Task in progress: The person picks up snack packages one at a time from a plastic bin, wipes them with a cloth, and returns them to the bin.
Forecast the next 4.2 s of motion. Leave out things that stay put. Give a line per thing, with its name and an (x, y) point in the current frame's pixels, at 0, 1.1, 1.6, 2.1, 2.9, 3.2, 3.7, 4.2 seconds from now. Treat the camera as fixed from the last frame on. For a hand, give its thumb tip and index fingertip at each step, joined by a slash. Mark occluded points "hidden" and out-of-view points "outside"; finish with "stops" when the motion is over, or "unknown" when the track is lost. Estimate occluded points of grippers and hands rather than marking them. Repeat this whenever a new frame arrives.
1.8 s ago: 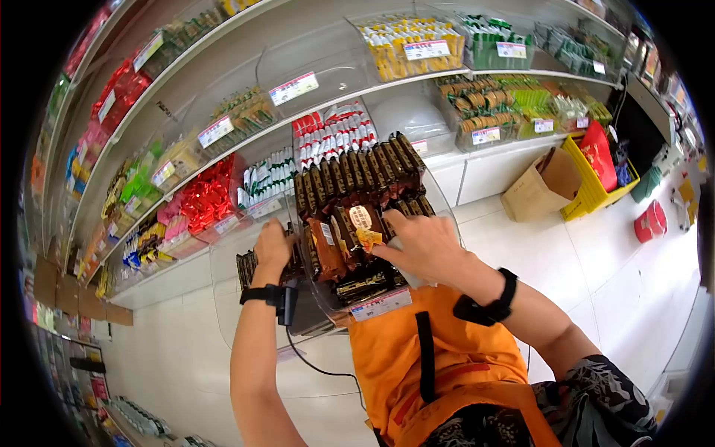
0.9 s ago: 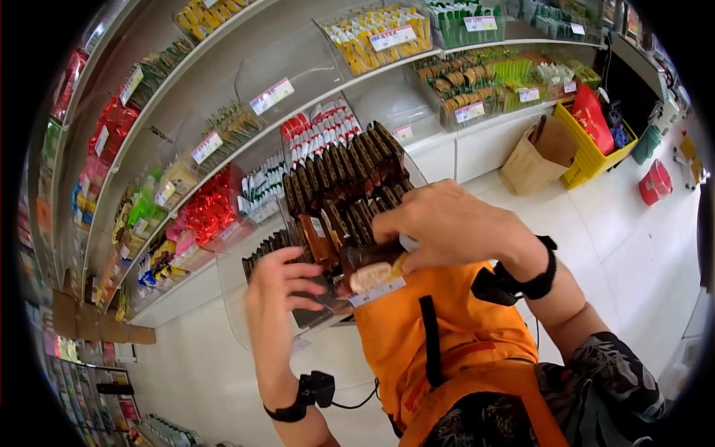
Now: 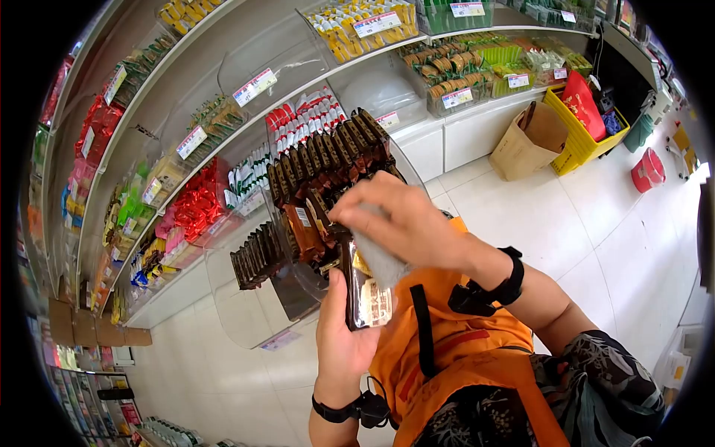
gray cloth: (380, 255) (414, 252) (386, 245) (362, 259) (421, 283) (428, 293) (319, 211) (380, 270)
brown snack package: (366, 288) (279, 219) hidden hidden hidden hidden hidden hidden
brown snack package: (321, 216) (321, 216) (321, 216) (321, 216) (342, 260) (353, 321) (353, 289) (353, 258)
left hand: (326, 277)/(355, 254) (279, 226)/(265, 215) (282, 231)/(279, 211) (292, 247)/(280, 216) (230, 209)/(237, 207) (347, 282)/(383, 288) (308, 256)/(329, 235) (314, 255)/(310, 243)
right hand: (350, 218)/(344, 217) (412, 200)/(395, 212) (357, 211)/(346, 210) (328, 241)/(317, 222) (387, 277)/(352, 269) (396, 304)/(365, 305) (312, 292)/(293, 281) (349, 217)/(319, 231)

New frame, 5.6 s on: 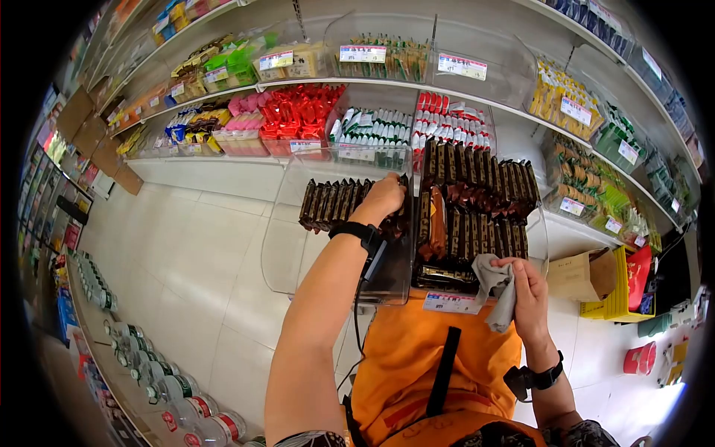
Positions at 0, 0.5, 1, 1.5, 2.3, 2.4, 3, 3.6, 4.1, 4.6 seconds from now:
gray cloth: (495, 288) (496, 289) (496, 289) (496, 290) (497, 287) (497, 287) (496, 287) (513, 309) (560, 303) (560, 309)
brown snack package: (437, 223) (437, 223) (437, 223) (437, 223) (437, 223) (437, 223) (437, 223) (444, 221) (497, 239) (518, 319)
left hand: (402, 185)/(395, 180) (403, 190)/(394, 192) (401, 188)/(392, 195) (401, 189)/(395, 191) (396, 178)/(392, 175) (397, 178)/(393, 173) (400, 199)/(401, 193) (431, 250)/(459, 227) (507, 225)/(498, 222) (531, 315)/(530, 297)
right hand: (520, 260)/(498, 265) (521, 262)/(500, 269) (518, 263)/(498, 270) (518, 264)/(499, 270) (520, 262)/(501, 269) (519, 262)/(501, 269) (517, 264)/(498, 271) (519, 285)/(508, 281) (582, 280)/(566, 273) (557, 295)/(564, 277)

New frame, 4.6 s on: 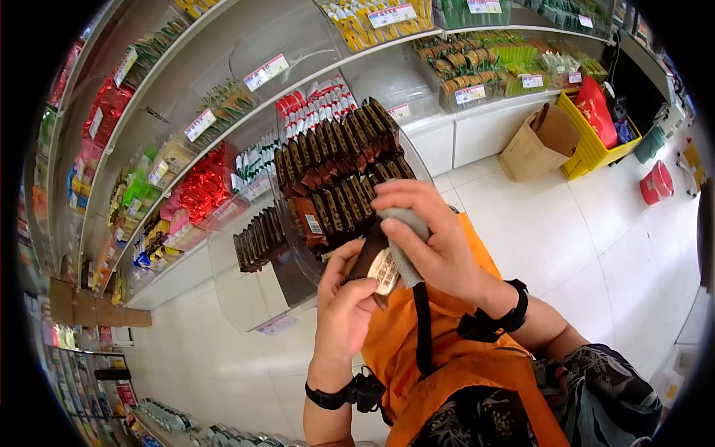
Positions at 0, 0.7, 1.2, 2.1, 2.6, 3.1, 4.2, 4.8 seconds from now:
gray cloth: (404, 237) (376, 276) (368, 327) (376, 256) (386, 249) (400, 244) (375, 227) (402, 277)
brown snack package: (378, 266) (369, 299) (295, 274) (279, 197) (276, 215) stops
brown snack package: (309, 221) (309, 221) (309, 221) (309, 221) (309, 221) (314, 221) hidden (358, 243)
left hand: (362, 264)/(371, 242) (329, 273)/(354, 252) (253, 260)/(278, 253) (283, 205)/(277, 208) (277, 209)/(267, 209) (309, 238)/(319, 213) (328, 227)/(368, 213) (319, 226)/(347, 211)
right hand: (391, 227)/(383, 206) (358, 242)/(351, 240) (360, 280)/(349, 286) (379, 220)/(373, 221) (393, 215)/(386, 215) (409, 213)/(398, 210) (382, 286)/(367, 263) (390, 229)/(371, 233)

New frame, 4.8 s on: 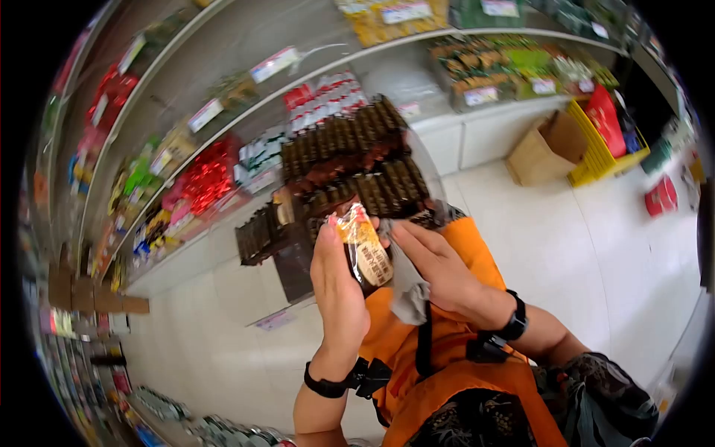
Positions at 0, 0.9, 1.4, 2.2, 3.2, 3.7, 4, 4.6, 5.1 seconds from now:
gray cloth: (407, 282) (437, 242) (436, 243) (423, 219) (477, 223) (483, 215) (391, 218) (447, 222) (403, 267)
brown snack package: (363, 246) (269, 200) (283, 205) hidden hidden hidden hidden hidden hidden
brown snack package: hidden (348, 249) (348, 249) (348, 249) (364, 219) (374, 203) (433, 190) (389, 242) (393, 227)
left hand: (324, 227)/(353, 211) (267, 214)/(263, 210) (278, 206)/(280, 201) (280, 210)/(271, 194) (373, 236)/(373, 229) (339, 205)/(345, 211) (370, 233)/(380, 233) (345, 278)/(352, 274) (382, 281)/(385, 267)
right hand: (397, 233)/(377, 236) (458, 214)/(439, 218) (456, 214)/(438, 218) (446, 192)/(430, 189) (501, 200)/(481, 198) (511, 190)/(490, 186) (416, 266)/(403, 242) (447, 183)/(414, 192) (395, 240)/(388, 228)

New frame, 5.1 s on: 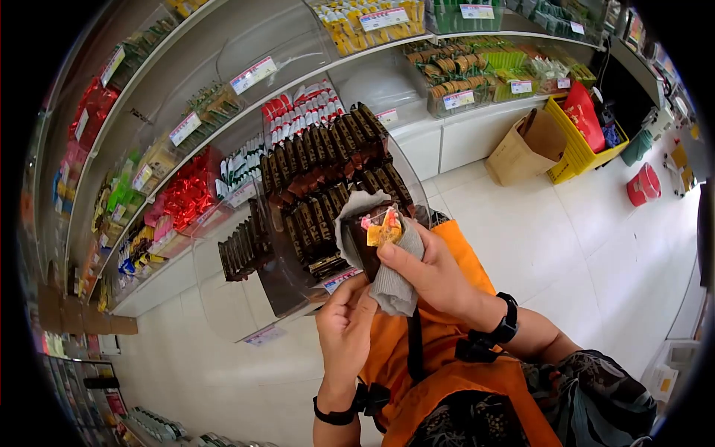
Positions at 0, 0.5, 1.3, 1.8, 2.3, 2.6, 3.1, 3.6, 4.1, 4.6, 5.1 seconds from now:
gray cloth: (391, 274) (373, 284) (411, 239) (417, 235) (433, 217) (448, 217) (399, 246) (398, 212) (382, 261) (413, 254) (416, 246)
brown snack package: (378, 235) (352, 239) (254, 220) hidden hidden hidden hidden hidden hidden hidden hidden
brown snack package: hidden hidden hidden hidden hidden hidden (399, 202) (391, 269) (342, 241) (247, 232) (250, 224)
left hand: (371, 290)/(372, 275) (347, 287)/(354, 274) (249, 230)/(254, 237) (255, 232)/(258, 241) (370, 248)/(369, 240) (379, 248)/(376, 239) (364, 233)/(379, 224) (392, 283)/(385, 257) (310, 277)/(307, 258) (237, 238)/(237, 245) (241, 234)/(244, 233)
right hand: (381, 248)/(373, 236) (360, 268)/(358, 255) (419, 223)/(413, 221) (426, 221)/(423, 224) (449, 205)/(438, 205) (463, 204)/(450, 207) (413, 271)/(406, 230) (409, 198)/(409, 188) (384, 258)/(373, 267) (429, 230)/(416, 242) (431, 223)/(420, 240)

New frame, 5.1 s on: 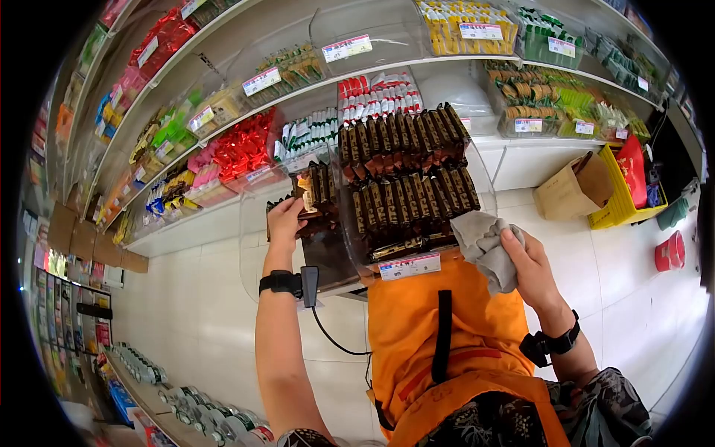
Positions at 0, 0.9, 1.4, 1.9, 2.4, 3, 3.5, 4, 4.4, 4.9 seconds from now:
gray cloth: (487, 248) (488, 241) (509, 230) (448, 229) (464, 270) (484, 258) (497, 246) (536, 221) (534, 222) (550, 231)
brown snack package: (398, 247) (410, 236) (418, 229) (461, 278) (438, 247) (268, 207) (303, 184) hidden hidden hidden
left hand: (299, 198)/(300, 198) (401, 249)/(396, 237) (400, 218)/(401, 216) (443, 264)/(442, 261) (414, 254)/(426, 240) (278, 202)/(281, 208) (310, 183)/(294, 188) (300, 182)/(279, 183) (445, 183)/(442, 181) (470, 146)/(465, 135)
right hand: (507, 230)/(490, 244) (508, 227)/(489, 237) (529, 221)/(508, 221) (465, 239)/(464, 210) (464, 241)/(441, 233) (504, 240)/(486, 233) (517, 233)/(499, 229) (554, 208)/(540, 203) (553, 210)/(538, 205) (568, 221)/(553, 216)

